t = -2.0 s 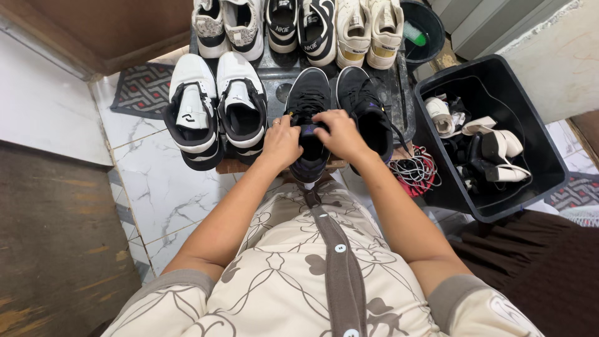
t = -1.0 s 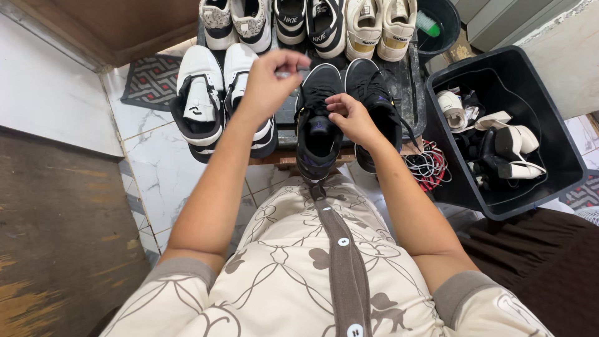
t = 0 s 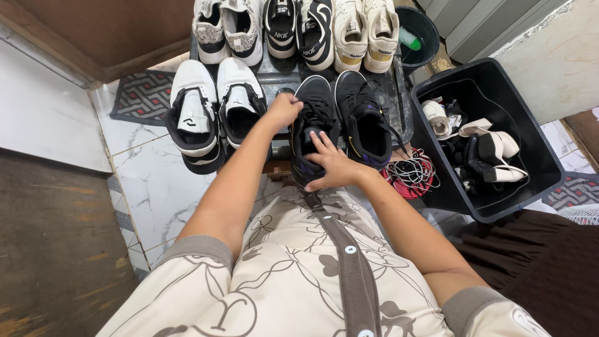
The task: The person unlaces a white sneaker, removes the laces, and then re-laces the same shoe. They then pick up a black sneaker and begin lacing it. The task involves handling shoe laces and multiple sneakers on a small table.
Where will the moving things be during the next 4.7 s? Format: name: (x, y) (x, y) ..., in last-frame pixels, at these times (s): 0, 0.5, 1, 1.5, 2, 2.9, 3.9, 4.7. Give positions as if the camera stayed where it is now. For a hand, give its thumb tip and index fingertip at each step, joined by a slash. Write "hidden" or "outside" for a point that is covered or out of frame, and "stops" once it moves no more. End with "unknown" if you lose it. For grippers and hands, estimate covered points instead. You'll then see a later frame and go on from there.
black sneaker with yellow logo: (314, 129) (314, 130) (317, 123) (314, 119) (315, 122) (313, 121) (311, 117) (297, 115)
black shoelace: (313, 110) (318, 100) (321, 111) (315, 104) (325, 114) (316, 107) (312, 118) (296, 114)
left hand: (302, 105)/(299, 107) (343, 54)/(341, 66) (323, 139)/(320, 149) (314, 132)/(314, 110) (316, 113)/(314, 128) (336, 139)/(326, 123) (325, 158)/(319, 150) (312, 148)/(309, 141)
right hand: (311, 188)/(308, 159) (315, 174)/(313, 160) (343, 119)/(340, 114) (322, 138)/(322, 122) (348, 111)/(349, 110) (338, 132)/(330, 125) (331, 131)/(331, 133) (319, 138)/(316, 129)

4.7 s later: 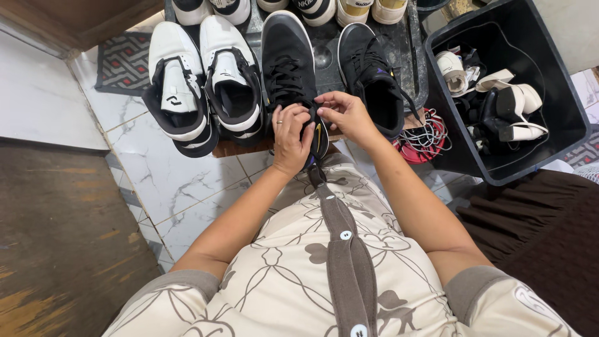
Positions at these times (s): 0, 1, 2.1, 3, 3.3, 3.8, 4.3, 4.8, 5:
black sneaker with yellow logo: (293, 86) (306, 86) (310, 85) (319, 92) (320, 93) stops
black shoelace: (292, 84) (308, 84) (316, 85) (339, 85) (338, 85) (339, 85) (337, 86) (328, 87) (323, 86)
left hand: (311, 125)/(308, 117) (318, 134)/(313, 127) (322, 137)/(320, 131) (327, 141)/(324, 137) (331, 138)/(330, 133) (323, 129)/(321, 117) (301, 118)/(295, 101) stops
right hand: (319, 112)/(316, 102) (332, 84)/(334, 73) (350, 87)/(354, 70) (417, 37)/(421, 38) (418, 35)/(420, 44) (454, 28)/(455, 47) (460, 38)/(471, 55) (359, 96)/(364, 89) (338, 90)/(339, 81)

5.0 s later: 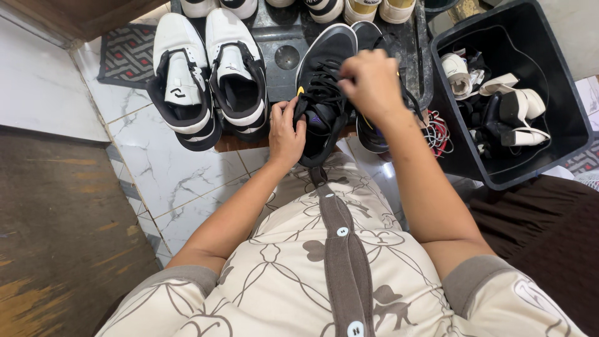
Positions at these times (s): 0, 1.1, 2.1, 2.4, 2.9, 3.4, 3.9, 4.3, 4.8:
black shoelace: (327, 84) (319, 89) (322, 81) (323, 84) (324, 77) (320, 83) (321, 79) (322, 81) (312, 82)
right hand: (341, 88)/(343, 79) (314, 76)/(314, 70) (320, 59)/(322, 58) (309, 89)/(298, 80) (329, 43)/(323, 42) (307, 86)/(290, 74) (310, 59)/(311, 60) (313, 58)/(313, 55) (301, 71)/(287, 65)

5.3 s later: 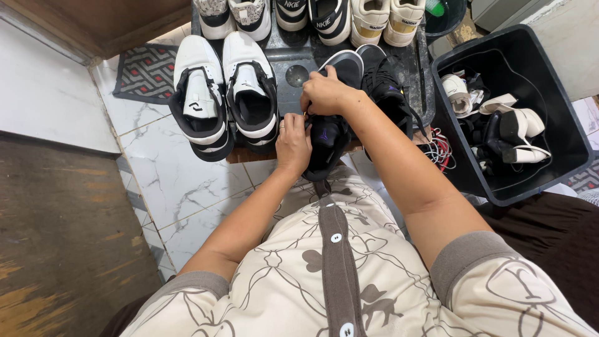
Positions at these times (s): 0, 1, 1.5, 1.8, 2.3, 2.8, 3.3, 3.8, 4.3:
black shoelace: (326, 103) (341, 91) (332, 98) (329, 97) (331, 103) (326, 100) (326, 103) (325, 99) (321, 100)
left hand: (309, 128)/(303, 119) (307, 124)/(309, 103) (308, 95)/(314, 95) (298, 115)/(307, 111) (353, 176)/(358, 163) (304, 114)/(317, 102) (326, 136)/(317, 117) (315, 141)/(317, 122) (310, 140)/(314, 121)
right hand: (315, 114)/(310, 113) outside/(419, 4) (356, 91)/(359, 93) (357, 108)/(355, 107) (310, 97)/(299, 88) (349, 104)/(345, 99) (335, 105)/(341, 107) (343, 92)/(345, 94) (338, 105)/(344, 111)

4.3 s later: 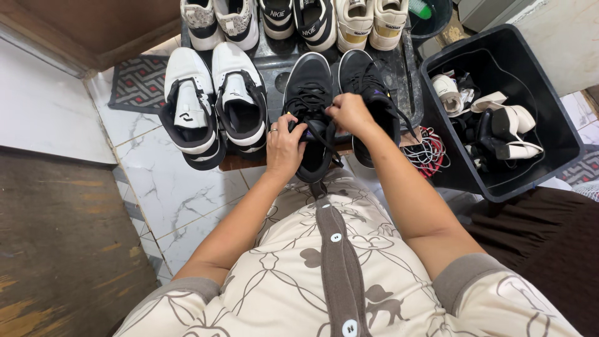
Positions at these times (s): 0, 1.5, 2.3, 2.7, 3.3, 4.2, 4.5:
left hand: (302, 145)/(305, 126) (302, 145)/(306, 128) (301, 143)/(306, 127) (302, 142)/(306, 126) (305, 142)/(306, 126) (294, 114)/(291, 110) (292, 104)/(289, 105)
right hand: (329, 109)/(334, 115) (331, 114)/(337, 121) (355, 91)/(356, 84) (340, 111)/(338, 109) (373, 65)/(374, 54) (287, 148)/(300, 130) (293, 164)/(300, 134)

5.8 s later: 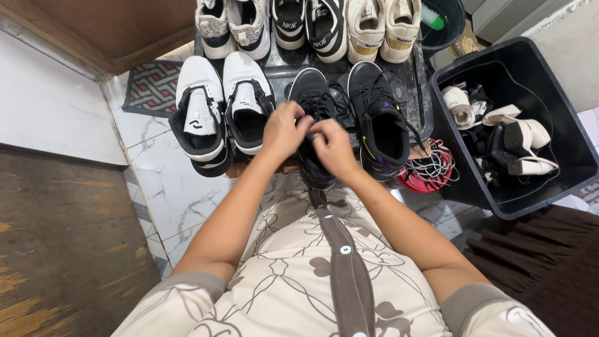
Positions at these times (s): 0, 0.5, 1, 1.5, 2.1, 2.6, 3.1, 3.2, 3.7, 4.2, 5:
left hand: (310, 119)/(300, 112) (312, 123)/(311, 118) (314, 117)/(308, 118) (313, 120)/(304, 122) (315, 96)/(316, 105) (302, 97)/(295, 94) (307, 108)/(301, 109) (304, 102)/(299, 103) (309, 111)/(290, 96) (295, 73)/(298, 77) (310, 102)/(307, 94)
right hand: (315, 135)/(313, 130) (323, 143)/(320, 124) (322, 144)/(318, 125) (324, 142)/(321, 124) (322, 142)/(320, 125) (321, 144)/(320, 125) (307, 150)/(320, 147) (304, 156)/(319, 155) (305, 156)/(317, 158) (307, 156)/(317, 156) (305, 152)/(316, 153)

